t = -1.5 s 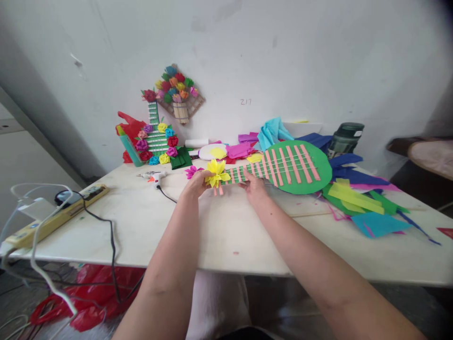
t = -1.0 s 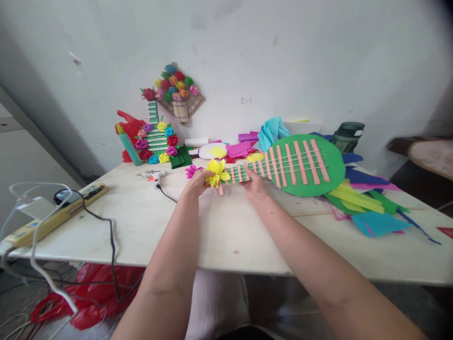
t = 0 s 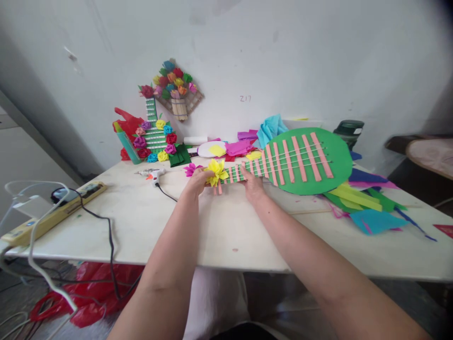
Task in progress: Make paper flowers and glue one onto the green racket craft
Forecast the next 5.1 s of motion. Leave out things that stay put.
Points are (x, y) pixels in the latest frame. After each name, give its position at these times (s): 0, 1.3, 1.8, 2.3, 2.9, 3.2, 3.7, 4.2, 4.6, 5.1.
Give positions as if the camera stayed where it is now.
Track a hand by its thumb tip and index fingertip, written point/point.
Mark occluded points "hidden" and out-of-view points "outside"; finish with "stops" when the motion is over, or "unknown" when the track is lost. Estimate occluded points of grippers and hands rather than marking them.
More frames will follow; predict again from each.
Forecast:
green racket craft with yellow flower: (292, 163) (286, 168) stops
left hand: (214, 175)/(215, 172) (213, 176)/(214, 173) (214, 177)/(215, 173) (217, 174)/(216, 171) (207, 170)/(205, 154) (213, 175)/(214, 159) (222, 178)/(219, 169) (223, 174)/(219, 170) (221, 173)/(218, 170) (220, 179)/(218, 176)
right hand: (240, 168)/(246, 161) (236, 177)/(237, 168) (232, 178)/(235, 169) (231, 177)/(234, 167) (237, 171)/(239, 166) (238, 168)/(239, 165) (239, 165)/(241, 164) (238, 165)/(240, 164) (237, 166)/(239, 164) (235, 170)/(236, 167)

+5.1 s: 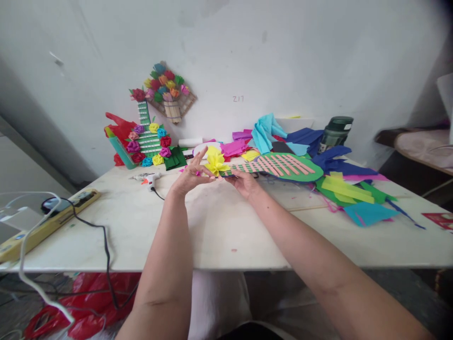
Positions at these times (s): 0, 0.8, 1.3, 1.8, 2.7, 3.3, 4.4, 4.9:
green racket craft with yellow flower: (277, 166) (279, 169) (279, 167) (278, 164) (250, 151) (242, 149) (215, 147) (203, 140)
left hand: (215, 180)/(213, 177) (211, 181)/(212, 174) (201, 167)/(200, 159) (205, 170)/(211, 165) (212, 169)/(229, 174) (224, 174)/(236, 179) (217, 165)/(229, 167) (211, 164)/(212, 162)
right hand: (231, 170)/(231, 167) (232, 171)/(233, 167) (232, 172)/(232, 167) (231, 175)/(230, 171) (234, 180)/(227, 174) (230, 187)/(223, 179) (233, 177)/(228, 163) (230, 173)/(228, 169)

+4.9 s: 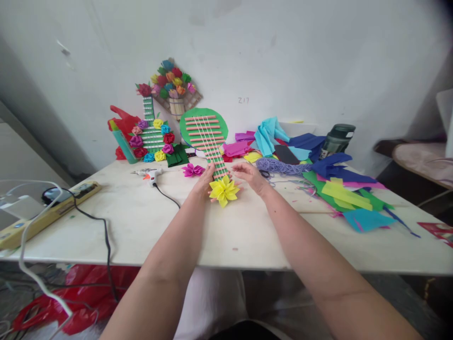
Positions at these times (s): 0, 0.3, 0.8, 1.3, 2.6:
left hand: (215, 163)/(216, 161) (217, 163)/(214, 162) (218, 163)/(216, 161) (218, 163)/(216, 162) (224, 165)/(222, 162)
right hand: (234, 173)/(232, 169) (234, 176)/(226, 173) (232, 180)/(227, 178) (230, 181)/(226, 181) (227, 190)/(223, 187)

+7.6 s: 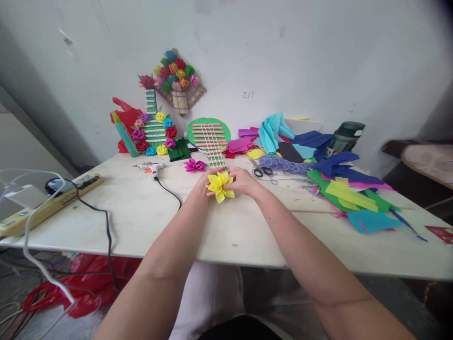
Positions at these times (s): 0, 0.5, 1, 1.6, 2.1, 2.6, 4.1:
green racket craft with yellow flower: (212, 142) (212, 142) (211, 139) (211, 134) (208, 145) (201, 143) (189, 152)
left hand: (223, 168)/(231, 165) (222, 169)/(229, 168) (223, 169)/(232, 167) (225, 168)/(231, 167) (221, 168)/(232, 168) (217, 165)/(223, 159) (223, 160)/(224, 155)
right hand: (225, 188)/(228, 188) (223, 188)/(228, 187) (223, 187)/(226, 182) (223, 187)/(226, 176) (228, 180)/(225, 171) (232, 175)/(232, 172) (253, 158)/(244, 164)

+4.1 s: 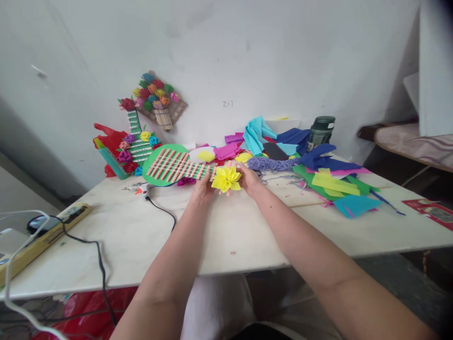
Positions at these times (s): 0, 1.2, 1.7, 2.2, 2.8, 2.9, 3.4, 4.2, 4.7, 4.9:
green racket craft with yellow flower: (177, 167) (167, 166) (169, 161) (172, 158) (173, 158) (175, 159) (181, 159) stops
left hand: (211, 169)/(212, 165) (210, 172)/(209, 167) (212, 173)/(211, 167) (214, 174)/(213, 168) (213, 173)/(213, 169) (213, 174)/(213, 170) (214, 174)/(215, 171) stops
right hand: (240, 164)/(232, 170) (233, 170)/(232, 173) (235, 175)/(231, 176) (234, 184)/(231, 180) (229, 188)/(230, 184) (228, 188)/(229, 184) (228, 190)/(227, 186) stops

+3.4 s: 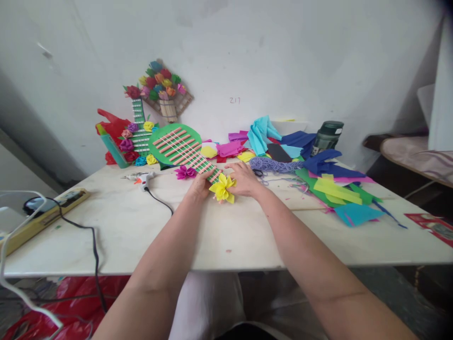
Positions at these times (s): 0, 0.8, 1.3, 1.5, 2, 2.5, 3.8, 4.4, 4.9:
green racket craft with yellow flower: (183, 152) (185, 151) (185, 154) (186, 154) (192, 152) (192, 151) (167, 158) stops
left hand: (215, 170)/(217, 167) (216, 170)/(218, 168) (215, 170)/(217, 170) (216, 171)/(218, 170) (218, 172)/(220, 171) (217, 172)/(219, 171) (207, 165)/(207, 160) stops
right hand: (229, 188)/(227, 184) (228, 188)/(226, 185) (227, 188)/(226, 184) (228, 189)/(226, 186) (226, 189)/(224, 184) (227, 186)/(224, 185) (233, 175)/(231, 177) stops

